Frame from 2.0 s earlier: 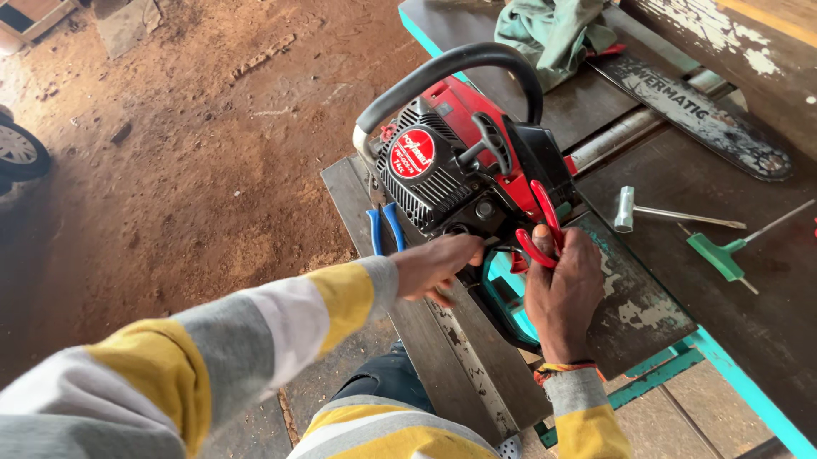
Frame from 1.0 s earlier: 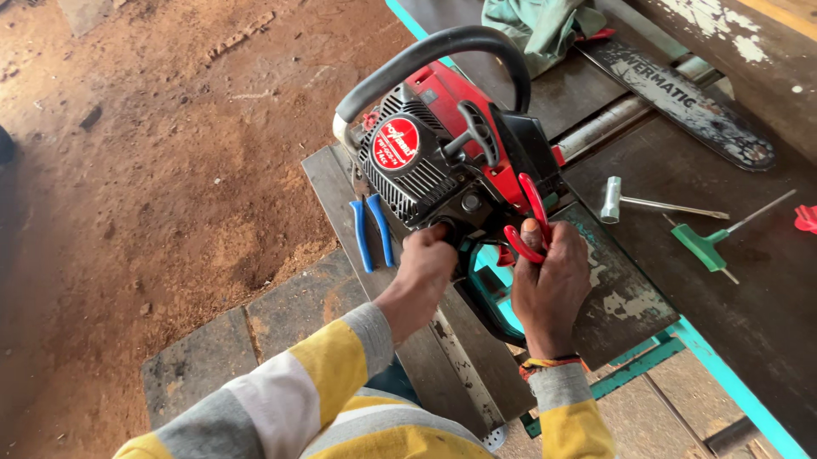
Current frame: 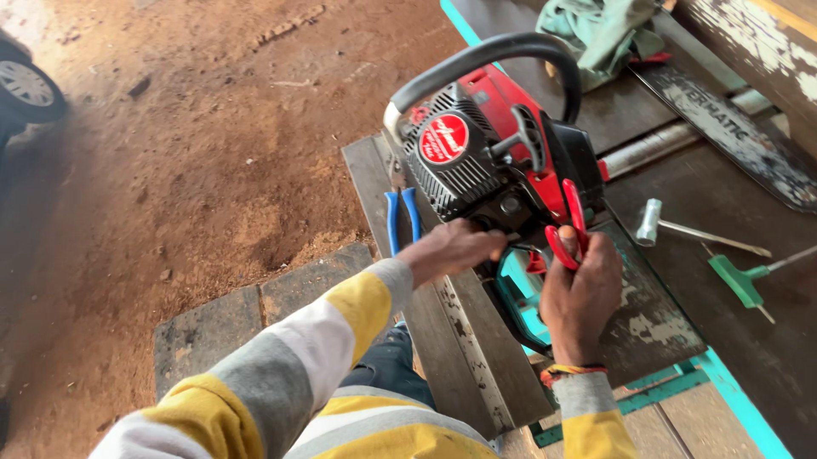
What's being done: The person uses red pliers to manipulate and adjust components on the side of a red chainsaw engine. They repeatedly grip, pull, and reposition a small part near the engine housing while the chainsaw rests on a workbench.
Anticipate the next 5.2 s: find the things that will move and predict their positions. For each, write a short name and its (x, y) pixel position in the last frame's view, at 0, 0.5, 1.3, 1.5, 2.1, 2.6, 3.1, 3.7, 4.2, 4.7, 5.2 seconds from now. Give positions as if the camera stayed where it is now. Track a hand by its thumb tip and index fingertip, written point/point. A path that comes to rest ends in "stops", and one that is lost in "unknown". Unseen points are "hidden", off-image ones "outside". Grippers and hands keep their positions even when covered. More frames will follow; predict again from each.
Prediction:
red-handled pliers: (569, 235) (574, 235) (577, 235) (575, 236) (644, 189) (534, 135) (520, 144) (530, 150) (531, 147) (524, 143) (528, 136)
red and black chainsaw: (494, 158) (497, 160) (498, 160) (494, 160) (504, 152) (496, 145) (503, 147) (506, 143) (503, 142) (500, 142) (480, 150)
left hand: (484, 255)/(480, 257) (493, 261)/(488, 248) (502, 257)/(478, 254) (498, 260)/(490, 244) (512, 258)/(493, 243) (518, 260)/(505, 232) (512, 262)/(515, 232) (529, 264)/(513, 242) (509, 267)/(512, 237) (556, 221)/(543, 224) (510, 246)/(503, 233)
right hand: (561, 231)/(574, 246) (564, 230)/(579, 247) (566, 230)/(578, 250) (562, 231)/(576, 248) (620, 176)/(634, 148) (550, 106)/(537, 94) (534, 99)/(516, 136) (547, 101)/(530, 137) (544, 107)/(532, 130) (533, 109)/(518, 122) (534, 94)/(511, 116)

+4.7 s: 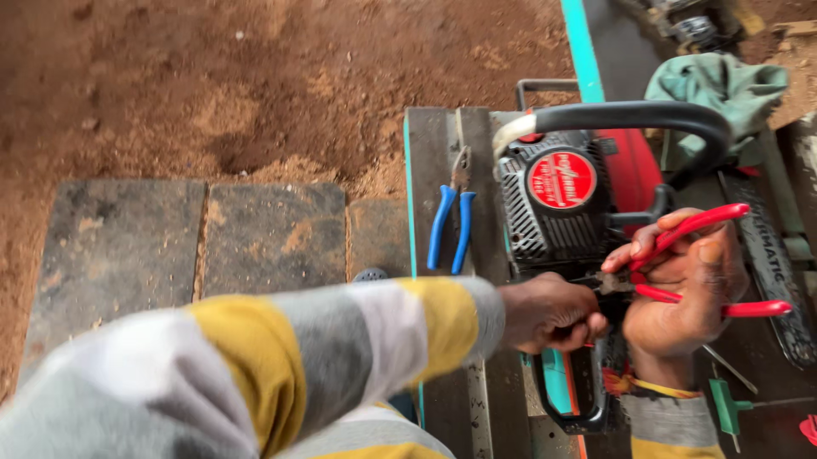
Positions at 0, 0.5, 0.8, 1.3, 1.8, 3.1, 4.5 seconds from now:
red-handled pliers: (670, 269) (688, 271) (656, 259) (665, 285) (634, 330) outside (444, 457)
red and black chainsaw: (590, 214) (579, 219) (593, 221) (594, 218) (592, 214) (567, 227) (563, 216)
left hand: (600, 316)/(595, 317) (566, 330)/(556, 308) (581, 334)/(557, 305) (552, 301)/(575, 328) (540, 292)/(564, 314) (528, 286)/(510, 303) (540, 279)/(510, 290)
right hand: (715, 254)/(666, 239) (738, 248)/(669, 232) (699, 238)/(630, 223) (715, 260)/(662, 254) (657, 311)/(710, 299) outside outside/(473, 455)

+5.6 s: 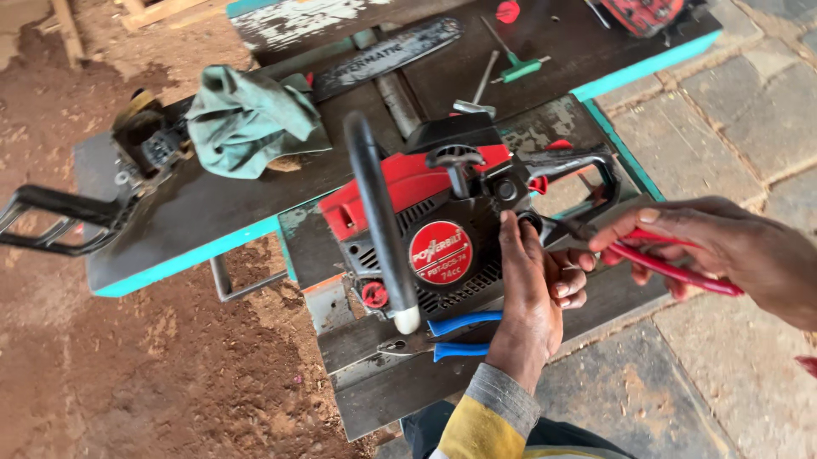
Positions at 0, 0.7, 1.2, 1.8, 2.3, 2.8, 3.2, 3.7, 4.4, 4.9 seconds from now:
red-handled pliers: (632, 250) (614, 252) (673, 246) (649, 162) (621, 152) (598, 159) (579, 174) (573, 175) (576, 183) (568, 196)
red and black chainsaw: (440, 213) (450, 209) (441, 227) (422, 172) (406, 229) (419, 218) (414, 228) (432, 218) (429, 218) (425, 216)
left hand: (504, 212)/(547, 218) (509, 212)/(551, 239) (567, 256)/(530, 236) (525, 205)/(525, 219) (489, 241)/(507, 272) (511, 246)/(516, 248) (519, 247)/(537, 248) (539, 233)/(545, 249) (531, 233)/(538, 244) (537, 239)/(537, 242)
right hand: (644, 208)/(609, 243) (613, 200)/(585, 243) (701, 212)/(653, 227) (694, 115)/(624, 150) (642, 108)/(596, 151) (606, 120)/(577, 153) (603, 133)/(564, 168) (576, 139)/(545, 180) (576, 158)/(547, 194) (589, 165)/(547, 196)

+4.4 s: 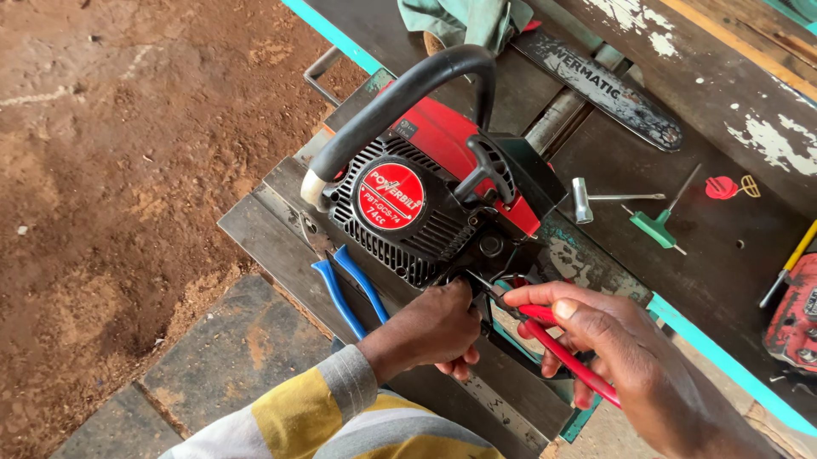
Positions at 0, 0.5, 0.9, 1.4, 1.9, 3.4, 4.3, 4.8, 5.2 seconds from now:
red-handled pliers: (543, 326) (523, 324) (513, 329) (525, 342) (524, 344) (495, 337) (493, 338) (517, 332) (523, 320)
red and black chainsaw: (442, 198) (441, 193) (439, 193) (443, 197) (442, 188) (424, 190) (424, 194) (437, 194) (433, 184)
left hand: (474, 309)/(469, 324) (471, 318)/(471, 322) (471, 320)/(471, 321) (478, 347)/(462, 333) (485, 315)/(480, 334) (467, 333)/(431, 294) (457, 339)/(437, 315) (475, 306)/(472, 292) (467, 308)/(455, 284)
right hand: (567, 310)/(519, 303) (564, 327)/(518, 305) (539, 342)/(502, 312) (516, 338)/(505, 319) (516, 343)/(507, 319) (494, 344)/(480, 316) (492, 344)/(477, 323) (527, 329)/(501, 316) (548, 314)/(519, 301)

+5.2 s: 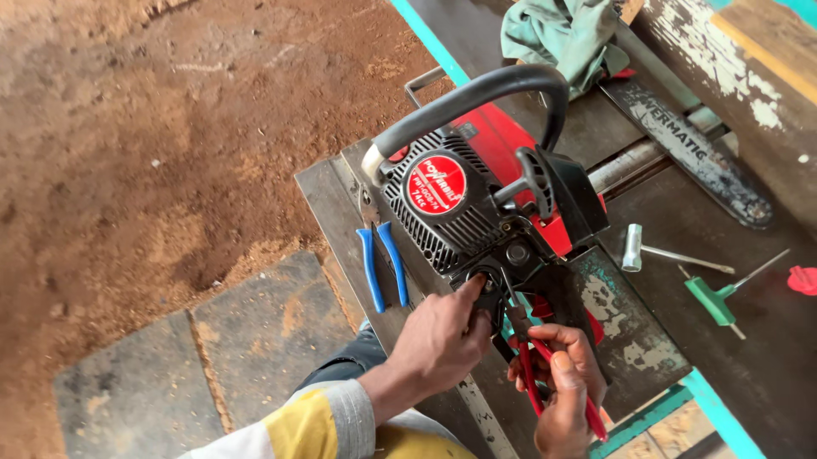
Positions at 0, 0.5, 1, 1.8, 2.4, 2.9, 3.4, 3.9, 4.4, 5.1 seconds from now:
red-handled pliers: (536, 353) (542, 341) (549, 345) (567, 335) (559, 343) (550, 353) (552, 359) (550, 354) (543, 347) (545, 347)
red and black chainsaw: (485, 194) (490, 190) (490, 192) (490, 190) (496, 193) (492, 193) (494, 193) (496, 195) (493, 194) (504, 188)
left hand: (481, 319)/(479, 295) (467, 308)/(482, 283) (470, 293)/(473, 280) (481, 287)/(482, 267) (485, 287)/(481, 278) (484, 286)/(481, 280) (475, 292)/(482, 280) (464, 288)/(484, 279) (486, 275)/(482, 271) (479, 266)/(484, 261)
right hand: (563, 353)/(538, 335) (573, 345)/(548, 322) (593, 346)/(561, 326) (592, 340)/(567, 318) (565, 357)/(555, 330) (554, 366)/(541, 338) (545, 372)/(532, 341) stops

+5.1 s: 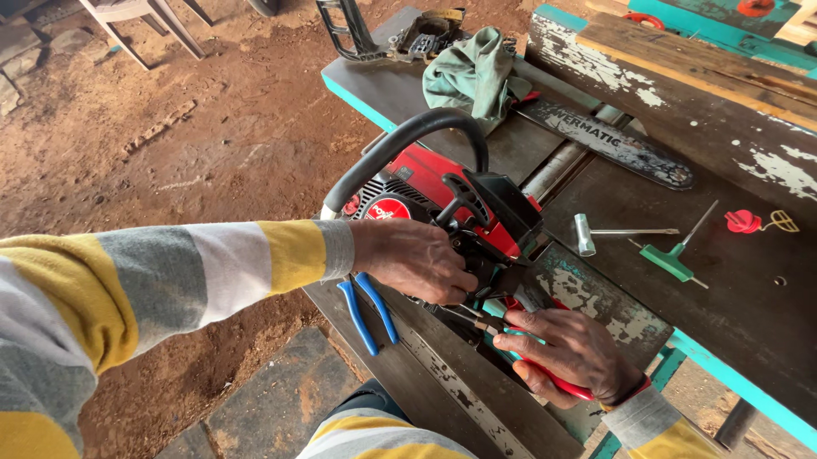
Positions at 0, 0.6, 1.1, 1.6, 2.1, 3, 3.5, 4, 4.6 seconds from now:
red-handled pliers: (517, 344) (518, 341) (517, 343) (518, 343) (520, 347) (523, 392) (456, 400) (391, 409) (390, 386)
red and black chainsaw: (437, 217) (436, 216) (435, 218) (436, 215) (435, 220) (428, 226) (426, 223) (416, 238) (421, 249)
left hand: (438, 289)/(440, 283) (436, 299)/(434, 283) (441, 305)/(443, 284) (436, 300)/(434, 290) (442, 323)/(450, 298) (423, 310)/(437, 298) (419, 308)/(443, 296) (418, 313)/(429, 307) (407, 305)/(418, 308)
right hand: (524, 363)/(502, 339) (522, 362)/(502, 338) (523, 360)/(501, 338) (519, 362)/(500, 338) (521, 364)/(506, 343) (591, 419)/(527, 356) (483, 444)/(449, 379) (406, 445)/(403, 387) (413, 403)/(392, 357)

